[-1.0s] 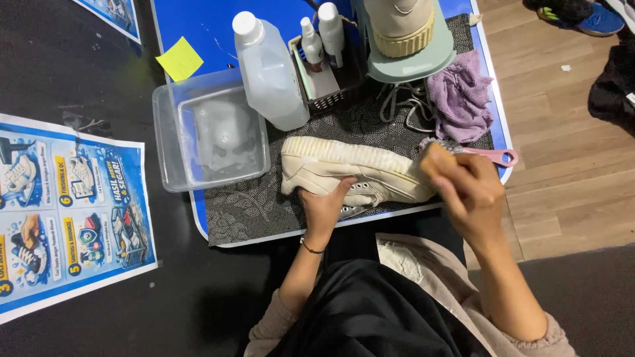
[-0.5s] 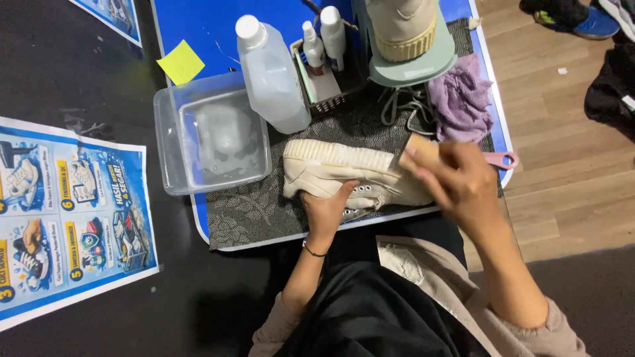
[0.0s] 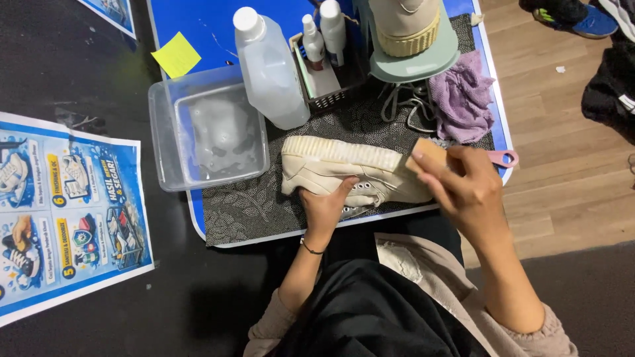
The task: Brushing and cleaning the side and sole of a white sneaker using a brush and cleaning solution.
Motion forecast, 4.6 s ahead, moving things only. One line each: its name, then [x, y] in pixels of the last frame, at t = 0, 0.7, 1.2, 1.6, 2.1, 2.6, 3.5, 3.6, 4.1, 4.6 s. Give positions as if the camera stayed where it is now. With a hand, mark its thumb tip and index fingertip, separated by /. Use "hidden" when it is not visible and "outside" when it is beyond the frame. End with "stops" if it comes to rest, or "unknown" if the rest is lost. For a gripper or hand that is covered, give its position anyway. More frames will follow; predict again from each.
white sneaker without laces: [355, 172] [353, 173] [354, 171] [355, 172] [353, 173] [354, 171] [355, 171] [353, 173] [348, 183] [344, 181]
wooden scrub brush with white bristles: [427, 161] [423, 168] [442, 182] [452, 179] [450, 185] [450, 182] [398, 139] [373, 156] [328, 146] [314, 134]
left hand: [352, 185]/[318, 173] [356, 182]/[320, 168] [356, 180]/[319, 168] [356, 180]/[316, 169] [354, 181]/[318, 168] [350, 178]/[314, 167] [352, 183]/[318, 170] [354, 184]/[323, 169] [369, 176]/[325, 178] [347, 177]/[333, 174]
right hand: [424, 172]/[419, 157] [420, 183]/[415, 168] [444, 203]/[445, 176] [464, 190]/[464, 160] [462, 188]/[464, 164] [462, 179]/[461, 156] [390, 151]/[390, 140] [369, 171]/[369, 161] [326, 165]/[318, 144] [318, 163]/[302, 140]

